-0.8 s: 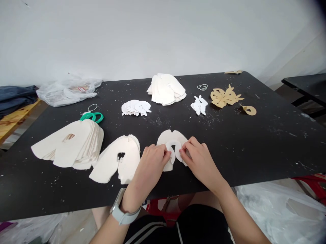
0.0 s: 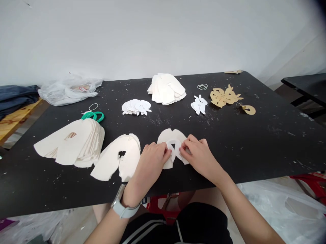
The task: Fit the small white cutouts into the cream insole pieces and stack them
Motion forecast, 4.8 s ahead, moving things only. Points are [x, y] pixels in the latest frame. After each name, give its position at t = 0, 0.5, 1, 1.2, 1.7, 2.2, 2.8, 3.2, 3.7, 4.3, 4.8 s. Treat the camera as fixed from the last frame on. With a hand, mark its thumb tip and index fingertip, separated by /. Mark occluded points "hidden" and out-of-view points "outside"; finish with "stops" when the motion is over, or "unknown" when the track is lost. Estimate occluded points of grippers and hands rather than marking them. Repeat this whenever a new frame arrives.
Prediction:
cream insole piece: [170, 137] [170, 137] [170, 137] [170, 137] [170, 136] [170, 136] [170, 136] [171, 136] [171, 135] [175, 145] [171, 189]
left hand: [169, 149]/[164, 159] [169, 149]/[165, 158] [169, 149]/[164, 157] [169, 148]/[164, 157] [170, 156]/[173, 146] [170, 157]/[175, 148] [167, 153]/[172, 142] [168, 153]/[169, 135] [171, 157]/[171, 138] [151, 170]/[153, 150] [108, 165]/[136, 146]
right hand: [182, 147]/[186, 154] [182, 147]/[186, 155] [182, 147]/[186, 154] [183, 146]/[188, 154] [180, 157]/[177, 151] [181, 157]/[176, 154] [182, 154]/[180, 149] [180, 151]/[179, 133] [176, 154]/[173, 136] [161, 189]/[157, 171] [199, 170]/[199, 175]

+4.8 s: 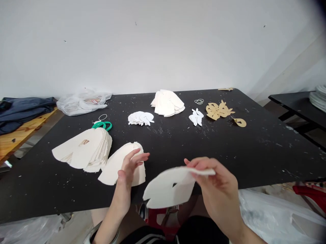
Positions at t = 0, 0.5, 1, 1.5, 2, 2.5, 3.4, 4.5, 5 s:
cream insole piece: [172, 186] [175, 146] [173, 144] [176, 154] stops
left hand: [121, 167]/[142, 152] [165, 158]/[168, 149] [163, 151]/[164, 142] [168, 154]/[169, 154] [170, 156]/[171, 155] [169, 157]/[170, 156] [175, 159]/[174, 160] [176, 151]/[173, 158] [175, 150]/[174, 158]
right hand: [193, 171]/[193, 174] [194, 152]/[197, 152] [184, 158]/[188, 150] [181, 161]/[178, 147] [176, 157]/[177, 151] [177, 155]/[177, 151] [176, 157]/[173, 145] [181, 150]/[179, 149] [177, 151]/[177, 156]

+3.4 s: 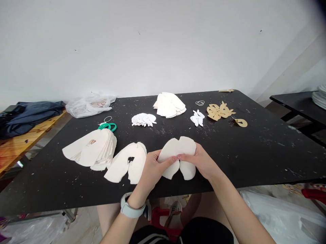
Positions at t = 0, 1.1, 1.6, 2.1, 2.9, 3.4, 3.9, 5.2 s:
cream insole piece: [177, 155] [179, 151] [177, 153] [177, 155] [176, 147] [175, 150] [176, 152] [177, 150]
left hand: [177, 157]/[176, 158] [178, 149]/[176, 156] [177, 148]/[176, 156] [164, 138]/[173, 145] [178, 145]/[176, 144] [180, 148]/[180, 149] [175, 141]/[174, 146] [179, 144]/[172, 150]
right hand: [178, 154]/[175, 144] [183, 148]/[181, 147] [179, 149]/[179, 155] [179, 147]/[178, 148] [179, 140]/[181, 141] [177, 143]/[178, 146] [175, 146]/[178, 147] [178, 143]/[181, 148]

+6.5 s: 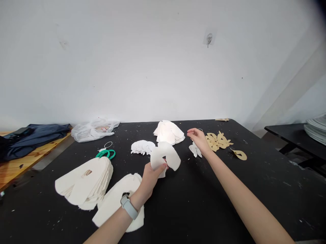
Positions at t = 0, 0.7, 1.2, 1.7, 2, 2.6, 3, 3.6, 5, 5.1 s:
cream insole piece: [165, 155] [164, 156] [165, 156] [166, 156] [165, 157] [160, 155] [168, 155] [176, 172] [166, 154] [167, 154]
small white horseshoe cutout: hidden hidden hidden hidden hidden hidden hidden [177, 172] [166, 156] [167, 155]
cream insole piece: [170, 132] [169, 133] [175, 128] [190, 129] [170, 133] [168, 134] stops
left hand: [167, 163]/[168, 164] [167, 161]/[166, 164] [167, 162]/[167, 165] [167, 161]/[167, 164] [167, 162]/[167, 164] [158, 161]/[160, 152] [172, 183]/[172, 159] [163, 165]/[168, 157] [166, 170]/[162, 154] [165, 168]/[162, 155]
right hand: [187, 134]/[186, 134] [172, 131]/[169, 125] [179, 123]/[178, 123] [190, 120]/[187, 121] [174, 124]/[171, 118] [174, 141]/[170, 135] [174, 157]/[169, 157] [183, 161]/[183, 173] [171, 169]/[170, 155] [171, 168]/[171, 155]

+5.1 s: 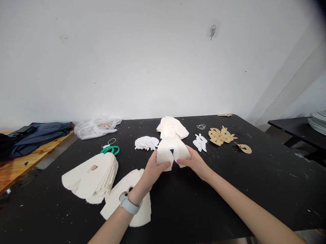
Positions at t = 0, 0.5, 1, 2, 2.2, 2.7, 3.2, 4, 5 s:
cream insole piece: [172, 147] [176, 136] [171, 127] [174, 130] stops
small white horseshoe cutout: [173, 148] [177, 137] hidden hidden hidden hidden hidden hidden hidden
cream insole piece: [126, 190] [126, 190] [126, 190] [126, 190] [126, 190] [133, 192] [135, 202] [193, 180] [191, 189]
small white horseshoe cutout: hidden hidden hidden [200, 141] [200, 141] [205, 135] [196, 138] [185, 150] [175, 161]
left hand: [171, 161]/[167, 148] [164, 160]/[162, 146] [163, 162]/[166, 149] [150, 152]/[153, 153] [143, 166]/[142, 166] [133, 181]/[134, 176] [146, 181]/[143, 183] [192, 191]/[198, 188] [180, 169]/[180, 172]
right hand: [177, 160]/[176, 149] [183, 143]/[182, 137] [165, 134]/[169, 125] [202, 142]/[200, 141] [204, 140]/[203, 141] [211, 136]/[213, 137] [202, 140]/[203, 140] [193, 147]/[191, 146] [185, 172]/[181, 174]

